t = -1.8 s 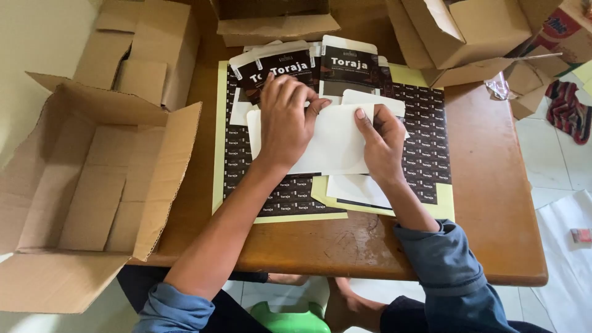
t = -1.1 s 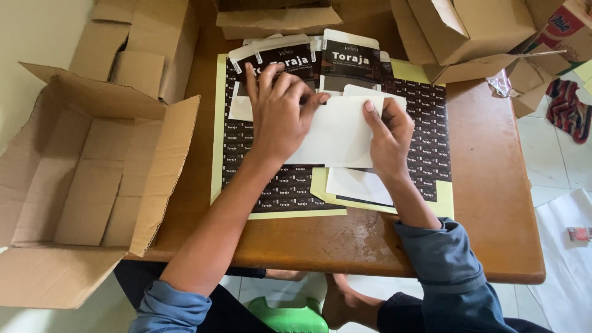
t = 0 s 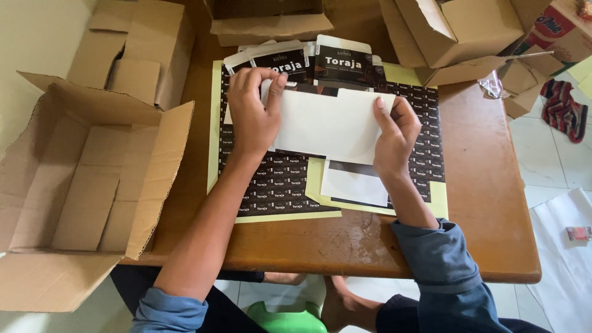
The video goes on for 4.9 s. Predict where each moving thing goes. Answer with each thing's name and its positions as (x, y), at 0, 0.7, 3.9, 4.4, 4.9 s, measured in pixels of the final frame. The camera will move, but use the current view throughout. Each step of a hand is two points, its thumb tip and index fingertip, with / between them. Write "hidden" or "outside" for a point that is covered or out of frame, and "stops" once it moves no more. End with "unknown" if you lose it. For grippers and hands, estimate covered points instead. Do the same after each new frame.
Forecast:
white pouch with dark label: (323, 124) (319, 94) (327, 149) (330, 153) (333, 161)
left hand: (282, 74)/(278, 81) (267, 72)/(262, 78) unknown
right hand: (382, 101)/(377, 109) (353, 106)/(357, 101) (337, 115)/(350, 97) (336, 116)/(347, 98) (340, 120)/(349, 104)

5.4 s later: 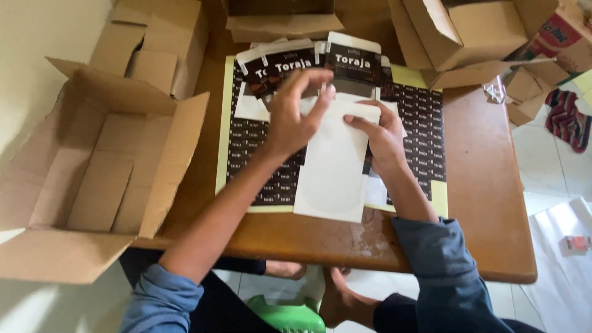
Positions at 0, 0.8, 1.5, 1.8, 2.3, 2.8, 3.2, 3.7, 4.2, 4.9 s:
left hand: (330, 92)/(333, 78) (340, 115)/(329, 94) (337, 116)/(327, 98) (333, 113)/(319, 95) (311, 101)/(315, 124) (304, 98)/(315, 119) (310, 97)/(317, 122) (331, 98)/(327, 113) (337, 108)/(329, 117) (337, 114)/(330, 120)
right hand: (343, 119)/(353, 106) (342, 118)/(350, 103) (343, 121)/(351, 101) (342, 119)/(349, 99) (357, 107)/(353, 114) (359, 99)/(351, 116) (361, 97)/(351, 116) (358, 95)/(351, 116) (344, 107)/(351, 112) (338, 117)/(345, 109)

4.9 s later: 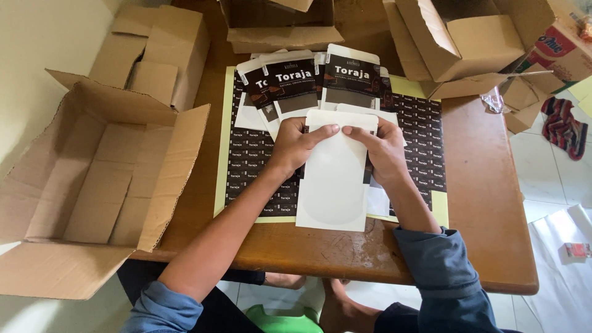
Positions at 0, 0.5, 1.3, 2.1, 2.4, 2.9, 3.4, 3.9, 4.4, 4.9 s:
white pouch with dark label: (336, 169) (335, 170) (336, 169) (334, 163) (335, 161) (337, 156) (333, 155) (335, 153) (335, 153) (335, 160)
left hand: (339, 126)/(332, 131) (330, 127)/(325, 134) (333, 127)/(322, 107) (327, 118)/(311, 104) (325, 116)/(311, 104) (323, 113)/(310, 98) (317, 109)/(304, 97) (315, 107)/(301, 96) (316, 108)/(304, 96) (340, 119)/(330, 130)
right hand: (341, 128)/(347, 121) (345, 131)/(353, 109) (345, 129)/(355, 107) (352, 127)/(362, 106) (355, 121)/(367, 102) (363, 119)/(376, 101) (366, 119)/(376, 103) (369, 117)/(379, 102) (368, 116)/(376, 101) (358, 123)/(367, 103)

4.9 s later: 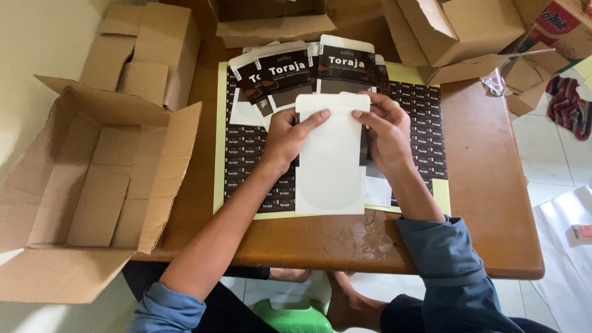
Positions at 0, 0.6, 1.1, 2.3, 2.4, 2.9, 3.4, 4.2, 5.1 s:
white pouch with dark label: (331, 154) (331, 159) stops
left hand: (333, 112)/(324, 123) (336, 117)/(325, 129) (336, 117)/(327, 127) (332, 121)/(327, 127) (331, 121)/(327, 128) (321, 120)/(317, 133) (335, 119)/(326, 127) stops
right hand: (353, 115)/(361, 94) (339, 121)/(349, 97) stops

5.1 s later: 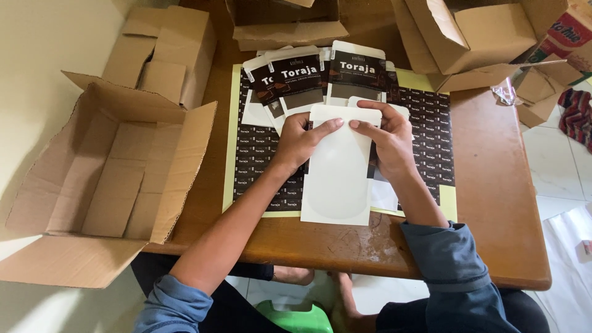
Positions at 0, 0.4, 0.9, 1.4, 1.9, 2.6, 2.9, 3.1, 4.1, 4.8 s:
left hand: (348, 120)/(335, 132) (348, 119)/(336, 130) (345, 118)/(335, 129) (343, 117)/(334, 128) (344, 118)/(334, 129) (345, 119)/(335, 131) (343, 117)/(333, 129) (343, 116)/(334, 126) (332, 110)/(323, 121) (315, 99)/(312, 131)
right hand: (348, 126)/(358, 102) (350, 125)/(359, 102) (347, 126)/(355, 104) (348, 123)/(357, 103) (349, 122)/(358, 104) (350, 123)/(360, 102) (354, 119)/(365, 101) (355, 119)/(367, 99) (362, 113)/(374, 97) (369, 110)/(362, 119)

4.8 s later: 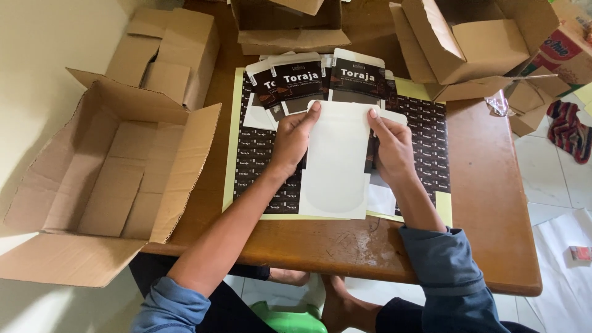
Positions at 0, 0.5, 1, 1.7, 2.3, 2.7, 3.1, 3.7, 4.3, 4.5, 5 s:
white pouch with dark label: (337, 159) (340, 164) (339, 166) (344, 169) (342, 170) (340, 168) (342, 169) (343, 168) (344, 170) (344, 168) (339, 164)
left hand: (318, 104)/(314, 135) (318, 109)/(319, 138) (319, 111)/(322, 142) (335, 120)/(324, 147) (351, 125)/(339, 136) (349, 125)/(338, 132) (349, 125)/(339, 133) (349, 126)/(340, 135) (351, 126)/(343, 134) (345, 118)/(338, 128) (342, 115)/(334, 125)
right hand: (370, 117)/(363, 125) (365, 116)/(361, 134) (348, 118)/(352, 132) (347, 125)/(355, 129) (350, 130)/(358, 111) (351, 130)/(359, 110) (351, 131)/(360, 109) (349, 130)/(359, 108) (350, 132)/(360, 109) (351, 129)/(361, 108) (355, 127)/(368, 105)

